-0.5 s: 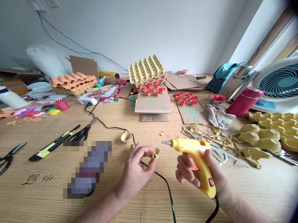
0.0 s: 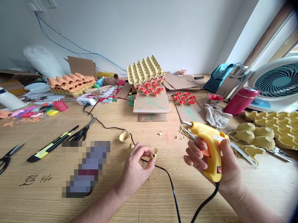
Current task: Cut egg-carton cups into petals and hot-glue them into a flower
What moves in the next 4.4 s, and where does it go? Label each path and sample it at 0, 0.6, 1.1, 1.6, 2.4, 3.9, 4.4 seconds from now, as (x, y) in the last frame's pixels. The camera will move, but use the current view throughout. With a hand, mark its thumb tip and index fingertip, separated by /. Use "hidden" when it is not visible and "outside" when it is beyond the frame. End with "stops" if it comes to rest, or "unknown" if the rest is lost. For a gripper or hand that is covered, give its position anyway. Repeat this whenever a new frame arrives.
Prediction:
yellow hot glue gun: (208, 139) (180, 146) (181, 146) (187, 143) (205, 138) (178, 149) (177, 148)
yellow egg-carton flower bud: (154, 154) (158, 159) (160, 162) (159, 158) (158, 160) (163, 161) (158, 161)
left hand: (150, 157)/(153, 157) (154, 162)/(158, 163) (155, 163)/(159, 165) (155, 161)/(158, 160) (153, 162)/(157, 163) (157, 163)/(164, 160) (158, 162)/(161, 161)
right hand: (224, 137)/(205, 152) (169, 156)/(170, 151) (169, 157)/(173, 152) (175, 150)/(177, 146) (190, 145)/(193, 142) (167, 160)/(169, 155) (167, 157)/(168, 156)

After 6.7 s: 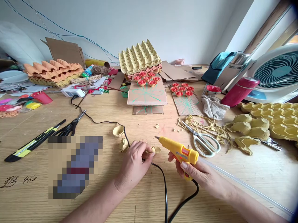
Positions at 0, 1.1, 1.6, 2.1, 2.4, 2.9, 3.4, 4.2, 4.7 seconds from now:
yellow hot glue gun: (179, 153) (181, 156) (180, 162) (181, 162) (178, 163) (175, 164) (173, 169) (175, 172) (175, 172)
yellow egg-carton flower bud: (154, 150) (156, 156) (153, 150) (151, 144) (150, 144) (149, 146) (150, 146) stops
left hand: (149, 152)/(151, 154) (153, 158)/(156, 157) (151, 151)/(151, 154) (147, 146)/(149, 147) (147, 145)/(148, 144) (147, 147)/(150, 147) stops
right hand: (180, 162)/(169, 160) (183, 168)/(170, 164) (184, 173)/(170, 171) (186, 175)/(170, 170) (182, 181)/(176, 181) (178, 181)/(177, 181) (176, 181)/(177, 184) (176, 184)/(175, 184) (177, 185)/(176, 184)

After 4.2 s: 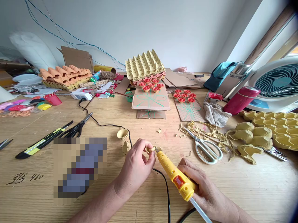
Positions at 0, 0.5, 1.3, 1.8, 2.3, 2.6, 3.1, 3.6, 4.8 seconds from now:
yellow hot glue gun: (176, 177) (177, 177) (195, 156) (183, 144) (178, 147) (176, 148) (177, 149) (175, 150) (180, 148)
yellow egg-carton flower bud: (154, 149) (154, 149) (155, 151) (160, 155) (166, 159) (166, 162) (167, 165) stops
left hand: (150, 151)/(152, 151) (149, 151)/(152, 151) (153, 151)/(156, 149) (156, 155)/(159, 155) (163, 159)/(165, 158) (162, 164)/(166, 160) (164, 170)/(168, 166) (160, 168)/(167, 168) (163, 168)/(165, 165)
right hand: (178, 188)/(177, 189) (179, 190)/(178, 188) (202, 168)/(179, 162) (173, 155)/(173, 149) (168, 161)/(169, 152) (168, 162)/(168, 157) (169, 163)/(167, 160) (167, 165)/(165, 158) (170, 159)/(169, 152)

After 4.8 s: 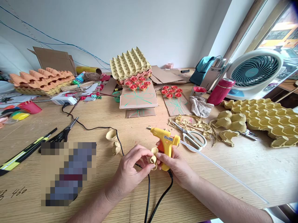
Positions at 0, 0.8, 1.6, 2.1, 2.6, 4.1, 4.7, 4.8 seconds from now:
right hand: (156, 152)/(158, 146) (155, 158)/(156, 150) (154, 157)/(156, 153) (155, 158)/(156, 154) (155, 160)/(156, 154) (158, 153)/(159, 147) (158, 153)/(158, 150) (158, 154)/(158, 151)

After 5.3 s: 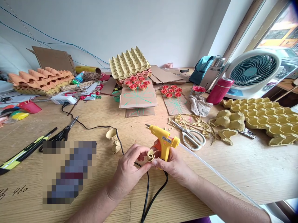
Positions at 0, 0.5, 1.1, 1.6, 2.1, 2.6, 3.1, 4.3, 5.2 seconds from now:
yellow hot glue gun: (165, 139) (169, 137) (192, 126) (205, 130) (206, 129) (180, 132) (170, 130) (171, 139) (171, 142)
yellow egg-carton flower bud: (150, 155) (155, 152) (174, 136) (184, 147) (185, 142) (166, 143) (157, 143) (144, 135) (146, 136)
left hand: (151, 159)/(151, 155) (144, 154)/(146, 161) (129, 132)/(129, 144) (163, 124)/(162, 125) (157, 125)/(157, 128) (167, 149)/(164, 139) (158, 145)/(160, 139) (146, 137)/(146, 131) (147, 138)/(147, 132)
right hand: (151, 162)/(154, 150) (155, 153)/(158, 146) (176, 136)/(179, 133) (190, 150)/(184, 139) (192, 144)/(186, 134) (167, 145)/(169, 141) (163, 141)/(160, 138) (172, 143)/(165, 153) (170, 150)/(167, 155)

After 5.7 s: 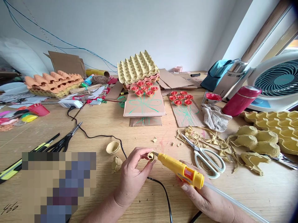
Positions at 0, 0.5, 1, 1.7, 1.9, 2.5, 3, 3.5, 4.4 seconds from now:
yellow hot glue gun: (182, 170) (183, 165) (184, 161) (183, 167) (182, 170) (187, 159) (182, 160) stops
yellow egg-carton flower bud: (151, 155) (151, 156) (150, 156) (150, 157) (150, 157) (157, 165) (166, 173) (167, 174) (166, 178)
left hand: (151, 159)/(152, 152) (149, 157)/(153, 153) (151, 158)/(151, 153) (150, 160)/(150, 156) (150, 159)/(150, 155) (157, 167)/(158, 163) (168, 174)/(168, 171) (168, 176)/(171, 173) (169, 181)/(170, 178)
right hand: (181, 183)/(179, 188) (183, 170)/(179, 184) (185, 156)/(178, 175) (184, 180)/(179, 185) (185, 186)/(181, 189) (178, 168)/(174, 170) (173, 174)/(171, 168) (173, 175)/(172, 172) (173, 180)/(171, 176)

